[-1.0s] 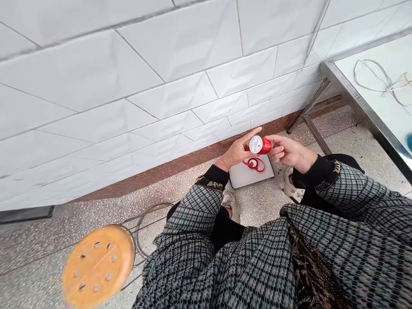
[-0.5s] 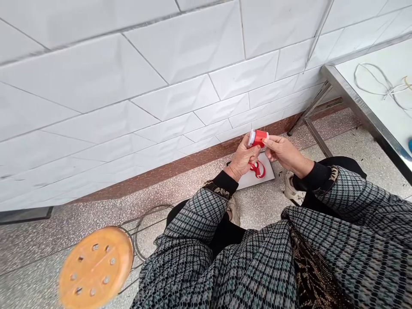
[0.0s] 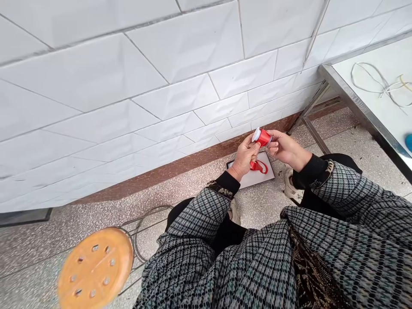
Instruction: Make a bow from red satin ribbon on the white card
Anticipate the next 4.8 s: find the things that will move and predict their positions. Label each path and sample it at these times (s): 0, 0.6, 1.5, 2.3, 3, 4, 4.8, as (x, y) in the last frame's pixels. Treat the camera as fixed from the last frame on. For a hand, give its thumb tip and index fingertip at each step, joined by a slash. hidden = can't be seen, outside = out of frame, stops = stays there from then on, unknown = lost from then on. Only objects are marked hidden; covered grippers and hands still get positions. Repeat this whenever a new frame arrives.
red satin ribbon on white spool: (262, 137) (255, 142) (259, 177) (263, 169) (259, 161) (259, 163) (252, 165)
left hand: (263, 143)/(259, 133) (254, 146)/(253, 145) (256, 180)/(259, 171) (254, 177)/(251, 160) (250, 152)/(252, 152) unknown
right hand: (263, 134)/(266, 134) (262, 138)/(263, 143) (266, 182)/(249, 173) (267, 167)/(256, 165) (260, 150)/(251, 153) (253, 158)/(253, 160) (249, 159)/(249, 162)

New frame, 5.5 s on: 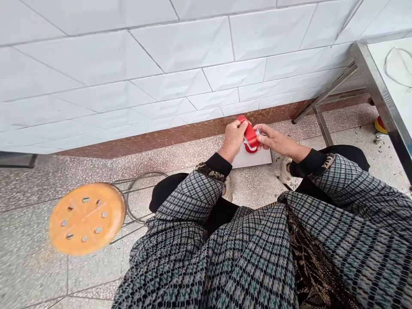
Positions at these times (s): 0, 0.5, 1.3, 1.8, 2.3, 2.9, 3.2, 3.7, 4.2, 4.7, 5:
right hand: (255, 138)/(251, 132) (256, 144)/(252, 132) (257, 142)/(254, 138) (254, 134)/(255, 139) (258, 138)/(256, 140) (254, 137)/(253, 133) (254, 135)/(257, 139) (259, 139)/(260, 141) (255, 136)/(255, 133) (257, 138)/(259, 139) (258, 141)/(257, 138)

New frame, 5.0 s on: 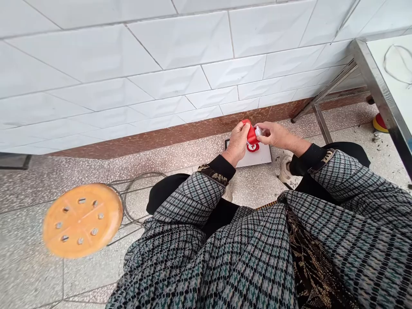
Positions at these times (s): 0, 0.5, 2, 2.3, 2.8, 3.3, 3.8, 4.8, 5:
right hand: (257, 139)/(257, 136) (252, 133)/(254, 136) (252, 135)/(255, 136) (256, 137)/(256, 137) (256, 141)/(249, 132) (253, 134)/(252, 134) (256, 139)/(251, 134) (256, 137)/(257, 137) (257, 140)/(253, 134)

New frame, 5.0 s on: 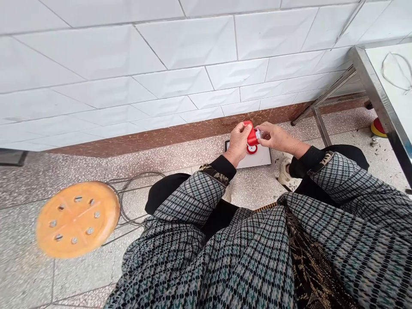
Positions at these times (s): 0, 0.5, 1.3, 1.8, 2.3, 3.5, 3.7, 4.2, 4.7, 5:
red satin ribbon on white spool: (254, 137) (253, 137) (254, 138) (250, 134) (246, 131) (251, 136) (252, 136) (251, 140) stops
left hand: (251, 125)/(251, 126) (251, 124)/(251, 125) (254, 123)/(253, 126) (246, 121)/(247, 123) (240, 116)/(242, 122) (246, 123)/(247, 128) (247, 126)/(249, 129) stops
right hand: (258, 141)/(254, 136) (255, 141)/(252, 132) (256, 140)/(253, 136) (253, 141)/(247, 129) (245, 129)/(247, 126) (253, 133)/(251, 130) (252, 135)/(251, 134) (253, 140)/(248, 135) (252, 137)/(250, 134) (252, 136)/(255, 139)

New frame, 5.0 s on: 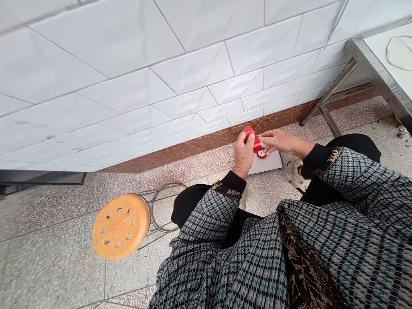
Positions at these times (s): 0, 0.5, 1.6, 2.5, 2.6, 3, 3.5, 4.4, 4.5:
right hand: (256, 141)/(259, 143) (260, 146)/(257, 143) (258, 144)/(261, 146) (258, 138)/(259, 140) (259, 141)/(260, 141) (262, 143)/(257, 138) (259, 140)/(259, 135) (262, 144)/(259, 137) (263, 146)/(258, 136)

